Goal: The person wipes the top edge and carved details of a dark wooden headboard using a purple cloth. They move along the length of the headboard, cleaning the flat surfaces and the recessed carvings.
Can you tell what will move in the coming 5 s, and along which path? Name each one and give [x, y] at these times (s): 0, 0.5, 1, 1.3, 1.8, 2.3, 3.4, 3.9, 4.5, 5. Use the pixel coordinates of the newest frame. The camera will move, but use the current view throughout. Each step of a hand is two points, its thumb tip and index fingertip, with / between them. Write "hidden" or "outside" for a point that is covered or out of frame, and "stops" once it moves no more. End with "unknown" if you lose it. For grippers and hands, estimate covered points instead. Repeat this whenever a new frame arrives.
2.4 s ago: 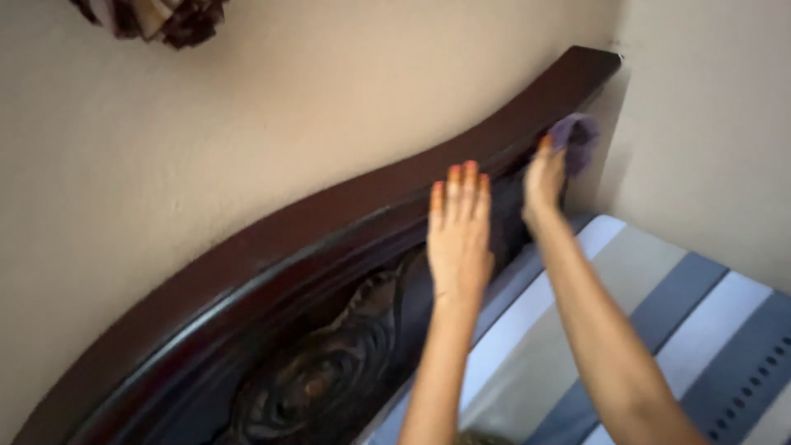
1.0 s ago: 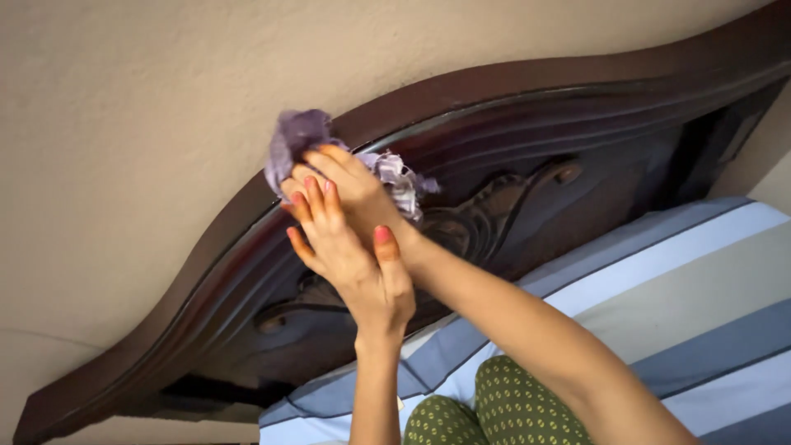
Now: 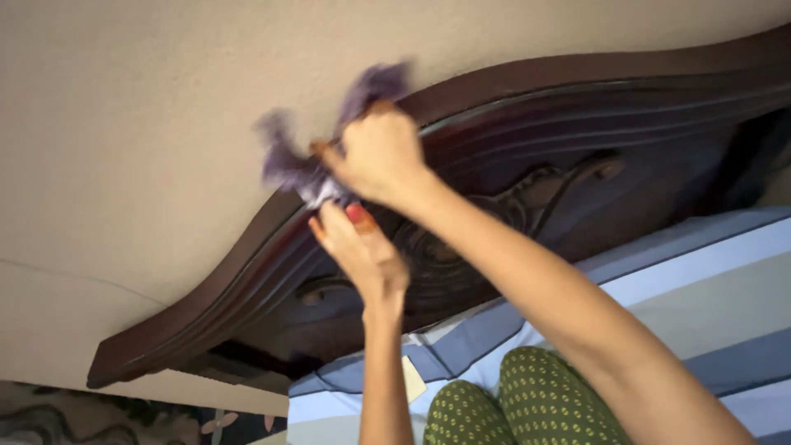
purple cloth: [328, 142] [498, 125] [514, 67] [510, 66] [397, 108] [695, 63] [415, 133] [485, 105] [671, 99] [428, 201]
left hand: [363, 205]/[347, 186] [490, 176]/[471, 170] [521, 91]/[509, 83] [460, 129]/[431, 81] [444, 121]/[435, 94] [660, 105]/[649, 66] [396, 228]/[355, 196] [481, 211]/[448, 166] [410, 215]/[355, 183] [425, 226]/[367, 190]
right hand: [328, 148]/[359, 140] [512, 86]/[519, 77] [546, 25]/[570, 14] [453, 67]/[478, 61] [395, 143]/[392, 130] [678, 73]/[684, 82] [387, 175]/[394, 154] [464, 145]/[464, 122] [631, 124]/[665, 95] [455, 197]/[455, 175]

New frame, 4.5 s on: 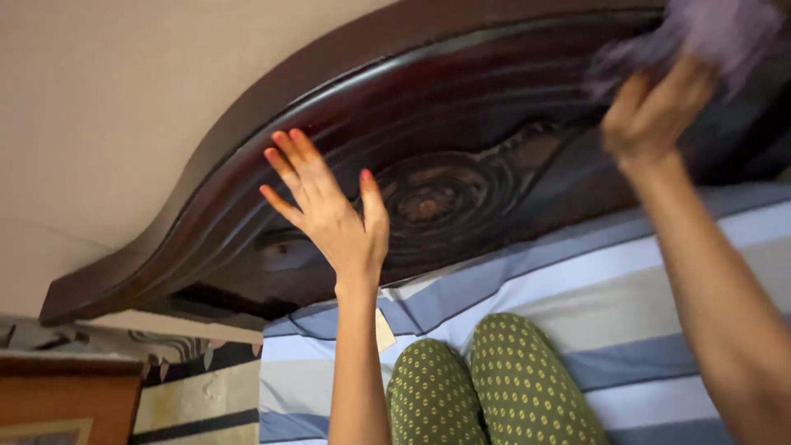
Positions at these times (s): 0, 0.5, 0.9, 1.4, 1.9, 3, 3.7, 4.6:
purple cloth: [698, 43] [397, 153] [440, 173] [352, 200] [440, 162] [485, 159] [497, 168] [329, 216]
left hand: [364, 173]/[293, 132] [379, 188]/[308, 142] [382, 261]/[332, 228] [359, 274]/[324, 243] [426, 206]/[389, 172] [424, 191]/[391, 163] [418, 199]/[387, 172] [338, 255]/[302, 238]
right hand: [643, 74]/[692, 38] [428, 150]/[429, 124] [422, 180]/[421, 164] [381, 217]/[374, 206] [430, 181]/[425, 167] [459, 172]/[466, 155] [481, 178]/[485, 168] [356, 231]/[357, 219]

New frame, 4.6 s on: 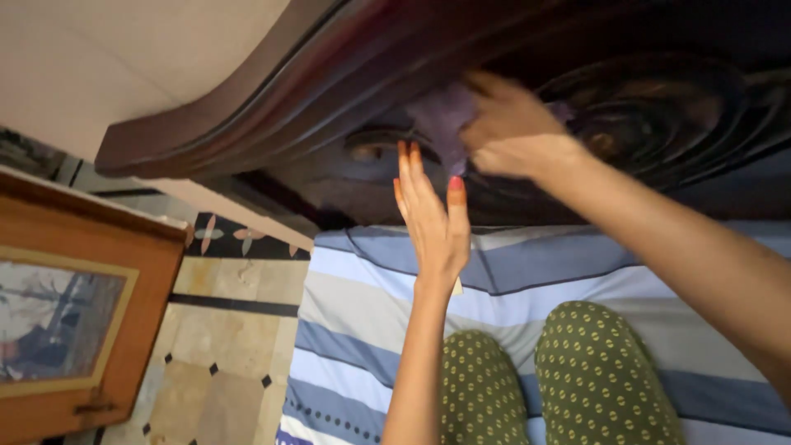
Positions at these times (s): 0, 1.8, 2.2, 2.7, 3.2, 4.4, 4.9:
purple cloth: [447, 124] [368, 196] [398, 206] [418, 249] [443, 241] [452, 163] [356, 177]
left hand: [458, 177]/[413, 143] [333, 225]/[335, 211] [399, 233]/[398, 217] [379, 219]/[399, 216] [389, 231]/[365, 220] [413, 238]/[403, 222] [339, 214]/[325, 202]
right hand: [478, 151]/[481, 137] [393, 209]/[375, 191] [421, 227]/[402, 191] [446, 264]/[435, 238] [459, 222]/[453, 207] [458, 196]/[439, 173] [344, 197]/[315, 183]

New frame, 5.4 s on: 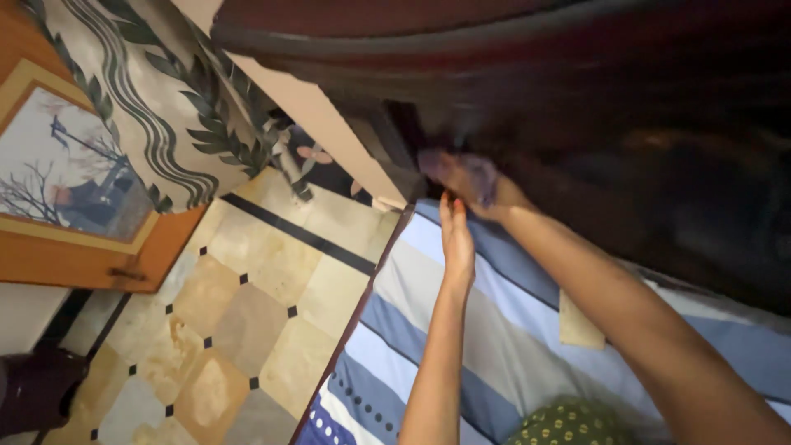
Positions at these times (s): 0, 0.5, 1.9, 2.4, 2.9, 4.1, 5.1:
purple cloth: [460, 173] [563, 212] [489, 189] [581, 164] [556, 167] outside outside
left hand: [457, 201]/[449, 189] [528, 228]/[521, 217] [450, 207]/[461, 195] [583, 216]/[542, 168] [561, 220]/[523, 170] outside outside
right hand: [461, 189]/[441, 171] [573, 235]/[561, 212] [484, 201]/[468, 190] [569, 210]/[560, 169] [530, 194]/[525, 172] outside outside

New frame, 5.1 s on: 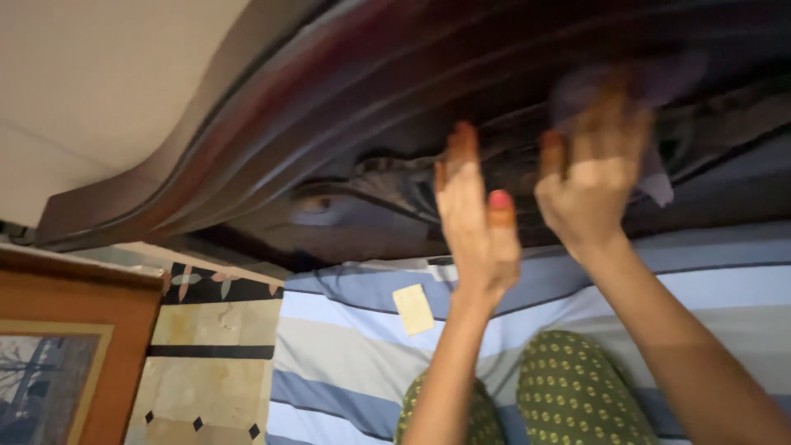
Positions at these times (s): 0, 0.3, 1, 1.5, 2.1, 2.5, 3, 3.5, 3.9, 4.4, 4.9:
purple cloth: [614, 109] [674, 88] outside [783, 172] [755, 171] outside outside outside outside outside outside
left hand: [507, 194]/[468, 131] [663, 183]/[622, 109] [713, 185]/[773, 117] [670, 212]/[696, 170] [705, 215]/[745, 160] outside [765, 204]/outside outside [771, 181]/outside [767, 196]/outside [640, 231]/[708, 168]
right hand: [560, 139]/[586, 106] [669, 132]/[669, 101] outside [735, 174]/[779, 167] [709, 183]/[759, 177] outside outside outside outside outside outside

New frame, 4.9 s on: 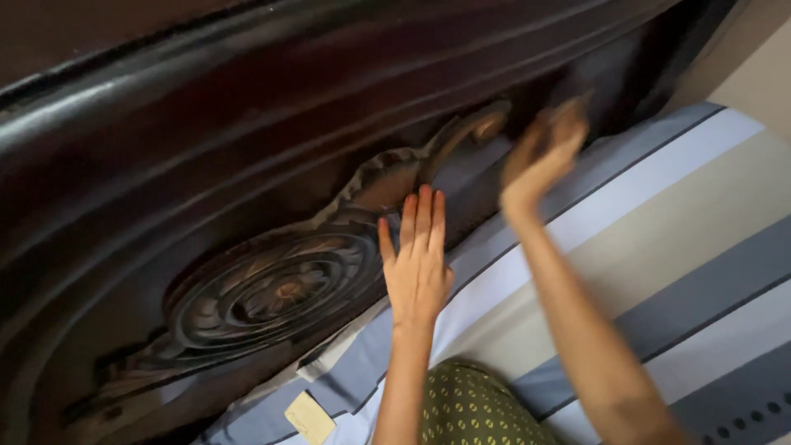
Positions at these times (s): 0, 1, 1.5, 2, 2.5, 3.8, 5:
purple cloth: [562, 117] [455, 180] [447, 230] [470, 214] [336, 326] [179, 308] [336, 300]
left hand: [427, 259]/[434, 193] [428, 271]/[414, 224] [398, 295]/[410, 242] [390, 325]/[397, 273] [290, 396]/[268, 373] [203, 388]/[144, 372] [244, 371]/[189, 332]
right hand: [542, 133]/[571, 114] [449, 194]/[466, 172] [427, 237]/[453, 217] [456, 222]/[482, 218] [330, 311]/[341, 300] [212, 309]/[182, 299] [315, 329]/[287, 327]

